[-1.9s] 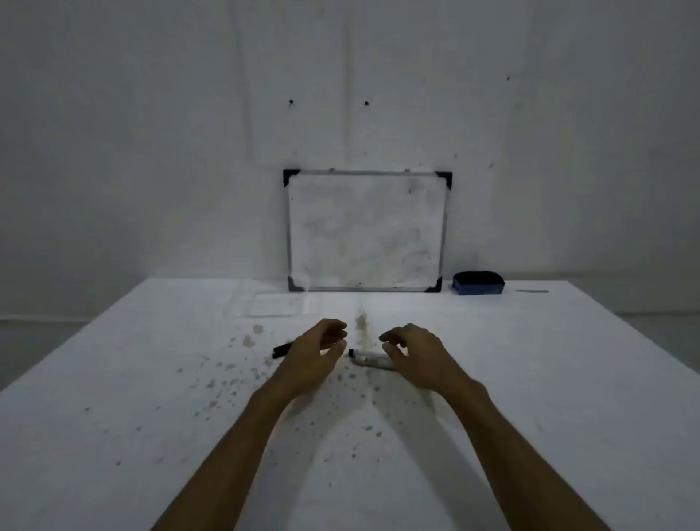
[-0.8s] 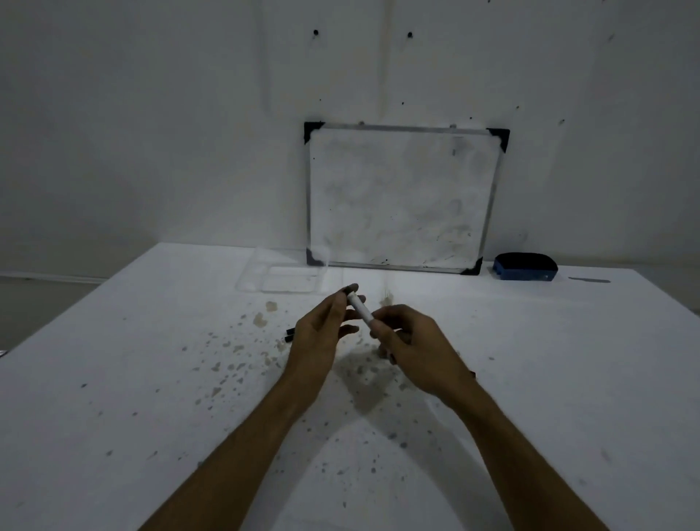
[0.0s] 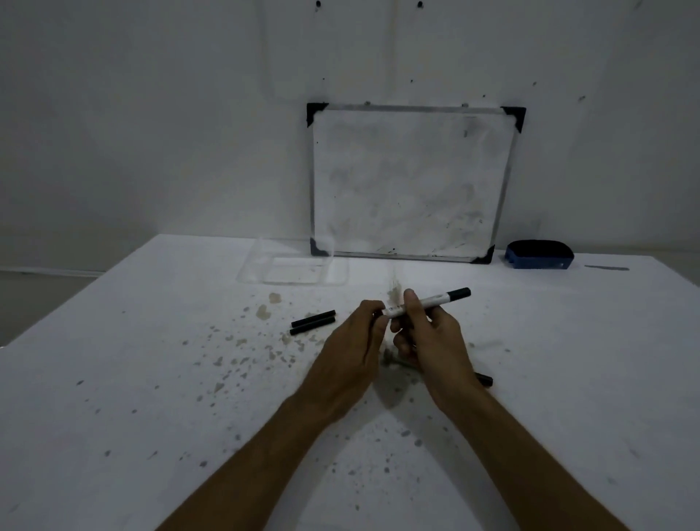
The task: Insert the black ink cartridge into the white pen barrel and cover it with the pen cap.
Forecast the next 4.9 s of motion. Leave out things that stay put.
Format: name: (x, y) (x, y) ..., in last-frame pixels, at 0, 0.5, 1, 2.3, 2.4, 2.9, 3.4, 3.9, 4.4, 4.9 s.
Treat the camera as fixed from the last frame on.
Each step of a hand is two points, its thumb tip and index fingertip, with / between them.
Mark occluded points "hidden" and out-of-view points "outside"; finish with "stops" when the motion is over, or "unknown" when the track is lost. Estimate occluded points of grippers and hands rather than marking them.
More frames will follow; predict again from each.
white marker with black cap: (424, 303) (424, 309) (422, 306) (448, 307) (448, 305) (376, 323) (412, 304) (455, 289) (417, 330) hidden
black ink cartridge: hidden hidden hidden hidden hidden hidden (358, 328) (361, 309) (372, 320) (364, 321)
small black pen end cap: (378, 313) hidden hidden (361, 331) hidden hidden hidden (377, 351) stops
left hand: (383, 316)/(388, 321) (381, 310)/(385, 329) (374, 308)/(379, 333) (367, 328)/(361, 307) (362, 313)/(363, 300) (334, 302)/(383, 304) (354, 300)/(394, 312) (357, 304)/(363, 306) (367, 318)/(373, 315) (342, 294)/(339, 315)
right hand: (410, 291)/(393, 313) (405, 297)/(393, 316) (401, 296)/(389, 316) (434, 292)/(422, 303) (432, 292)/(419, 304) (342, 342)/(352, 348) (385, 308)/(382, 310) (440, 294)/(437, 309) (419, 319)/(419, 306) (377, 329)/(377, 321)

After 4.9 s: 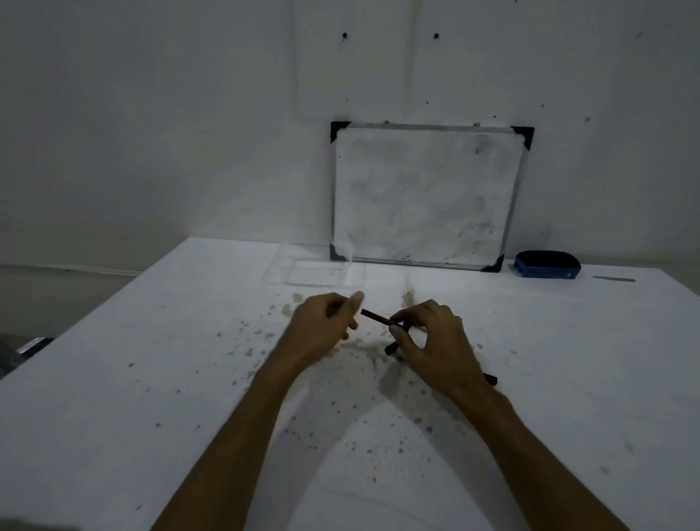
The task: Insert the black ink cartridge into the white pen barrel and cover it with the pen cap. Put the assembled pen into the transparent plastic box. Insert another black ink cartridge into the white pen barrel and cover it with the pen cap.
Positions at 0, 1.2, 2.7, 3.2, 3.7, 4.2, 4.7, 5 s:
white marker with black cap: hidden hidden (351, 313) (289, 305) (293, 302) (302, 287) (382, 314) (380, 316)
black ink cartridge: (382, 320) (308, 268) stops
black ink cartridge: (328, 318) (328, 318) (328, 318) (328, 318) (330, 314) (346, 274) (433, 286) (431, 294)
left hand: (363, 295)/(359, 314) (291, 302)/(273, 292) (359, 323)/(357, 297) (291, 301)/(294, 297) (294, 300)/(296, 297) (302, 286)/(306, 280) (384, 312)/(389, 300) (386, 317)/(388, 303)
right hand: (393, 327)/(393, 320) (328, 251)/(330, 251) (377, 298)/(375, 300) (359, 313)/(350, 308) (340, 297)/(346, 302) (354, 278)/(353, 280) (447, 288)/(440, 286) (441, 290)/(441, 288)

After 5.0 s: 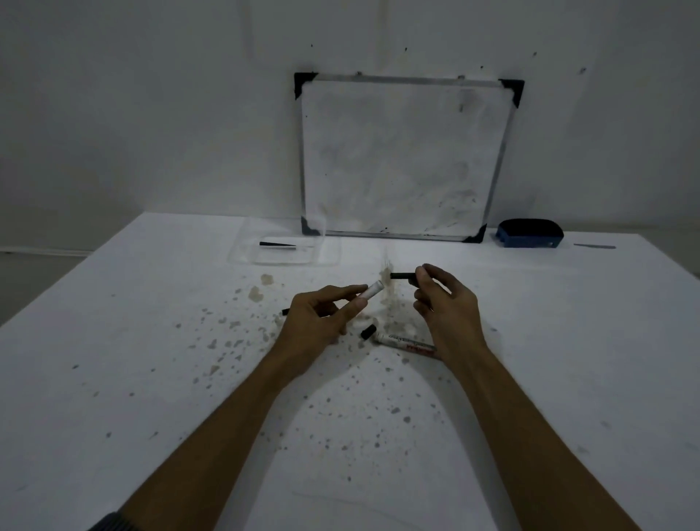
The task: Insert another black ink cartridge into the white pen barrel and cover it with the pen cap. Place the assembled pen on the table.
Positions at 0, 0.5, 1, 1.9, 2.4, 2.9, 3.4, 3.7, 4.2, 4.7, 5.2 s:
white marker with black cap: (354, 300) (359, 307) (335, 297) (356, 301) (355, 304) (355, 303) (392, 269) (436, 269) (489, 265) stops
white marker with red label: (421, 348) (421, 348) (421, 348) (421, 348) (421, 348) (421, 348) (421, 348) (421, 348) (421, 348) (421, 348) (402, 319)
small black pen end cap: (369, 332) (369, 332) (369, 332) (389, 279) (384, 285) (378, 256) (372, 227) (418, 236) (478, 243) stops
white and black pen end cap: (380, 338) (380, 338) (380, 338) (380, 338) (380, 338) (380, 338) (380, 338) (380, 338) (380, 338) (380, 338) (369, 304)
left hand: (361, 302)/(363, 285) (363, 301)/(369, 292) (335, 278)/(349, 277) (361, 301)/(365, 283) (360, 302)/(367, 287) (354, 298)/(361, 311) (385, 253)/(398, 253) (436, 254)/(440, 261) (422, 288)/(413, 266) (412, 268)/(407, 252) (368, 289)/(376, 282)
right hand: (420, 269)/(420, 266) (403, 277)/(406, 259) (368, 321)/(363, 292) (402, 278)/(393, 267) (390, 285)/(385, 272) (381, 283)/(376, 273) (388, 282)/(397, 272) (439, 273)/(441, 274) (485, 265)/(490, 280) (464, 280)/(475, 281) (390, 316)/(392, 311)

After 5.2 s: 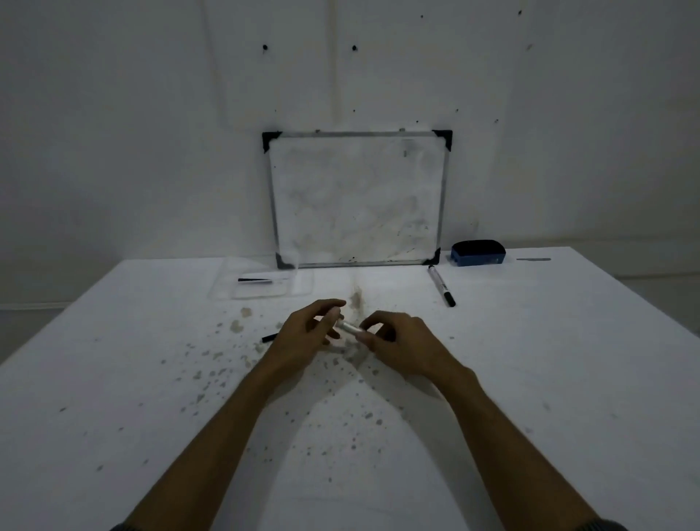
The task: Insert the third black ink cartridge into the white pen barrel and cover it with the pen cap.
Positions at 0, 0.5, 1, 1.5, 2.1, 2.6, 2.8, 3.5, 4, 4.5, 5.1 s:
white marker with red label: (370, 335) (367, 307) (379, 314) (380, 307) (375, 310) (373, 317) (375, 312) (408, 309) (400, 311) (402, 307) (353, 319)
white and black pen end cap: (339, 324) hidden hidden hidden hidden hidden hidden (320, 327) (347, 320) (342, 331) (342, 331)
left hand: (337, 310)/(344, 304) (330, 316)/(335, 314) (349, 321)/(351, 334) (340, 312)/(339, 335) (336, 306)/(339, 345) (343, 313)/(342, 338) (337, 309)/(344, 344) (308, 314)/(322, 346) (347, 312)/(341, 317) (327, 302)/(336, 302) (315, 309)/(355, 310)
right hand: (357, 332)/(360, 328) (377, 302)/(366, 300) (376, 301)/(361, 325) (362, 300)/(362, 312) (359, 303)/(356, 318) (359, 306)/(354, 330) (359, 303)/(354, 321) (393, 299)/(384, 314) (390, 300)/(375, 309) (391, 295)/(382, 308) (329, 322)/(337, 320)

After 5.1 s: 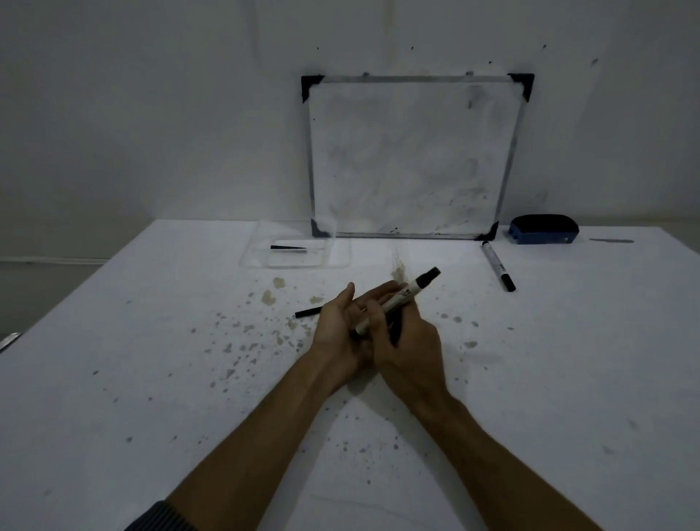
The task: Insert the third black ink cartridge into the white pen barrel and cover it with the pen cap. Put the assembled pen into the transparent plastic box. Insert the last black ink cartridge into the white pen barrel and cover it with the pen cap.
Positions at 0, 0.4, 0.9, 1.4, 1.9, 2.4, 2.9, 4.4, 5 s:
white marker with red label: (398, 300) (432, 291) (453, 290) (467, 282) (424, 306) (428, 314) (433, 322) (354, 308) (292, 296)
black ink cartridge: (311, 312) (311, 312) (311, 312) (311, 312) (311, 312) (311, 312) (311, 312) hidden (329, 289)
black ink cartridge: hidden (365, 323) (411, 387) (421, 382) (367, 311) (281, 241) (305, 241) (288, 248) (288, 248)
left hand: (355, 285)/(401, 290) (360, 284)/(388, 292) (406, 323)/(399, 321) (428, 388)/(423, 370) (367, 313)/(368, 309) (277, 243)/(279, 240) (300, 243)/(301, 241) (355, 327)/(355, 298) (286, 300)/(292, 295)
right hand: (373, 303)/(380, 301) (415, 283)/(407, 298) (438, 277)/(426, 298) (454, 275)/(442, 297) (423, 305)/(427, 285) (352, 281)/(351, 264) (327, 272)/(337, 251) (368, 305)/(372, 296) (344, 290)/(345, 289)

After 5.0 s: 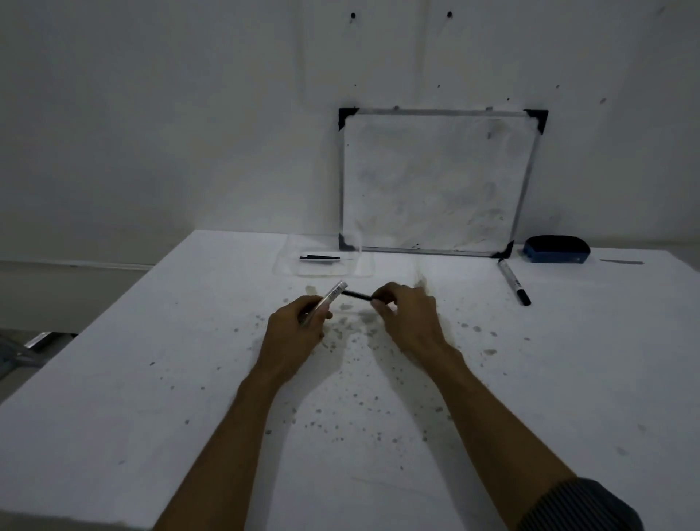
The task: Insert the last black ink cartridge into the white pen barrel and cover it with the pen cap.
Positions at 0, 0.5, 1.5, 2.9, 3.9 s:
white marker with red label: (324, 303) (385, 302) (370, 289) (422, 299) (520, 286)
black ink cartridge: (362, 297) (443, 290) hidden hidden hidden
white and black pen end cap: (410, 319) (410, 319) hidden (436, 254) (516, 262)
left hand: (324, 305)/(328, 301) (395, 299)/(396, 289) (375, 285)/(381, 295) (431, 281)/(440, 282) (480, 307)/(467, 291)
right hand: (374, 299)/(374, 298) (458, 289)/(450, 282) (403, 321)/(400, 308) (452, 290)/(465, 284) (534, 281)/(540, 292)

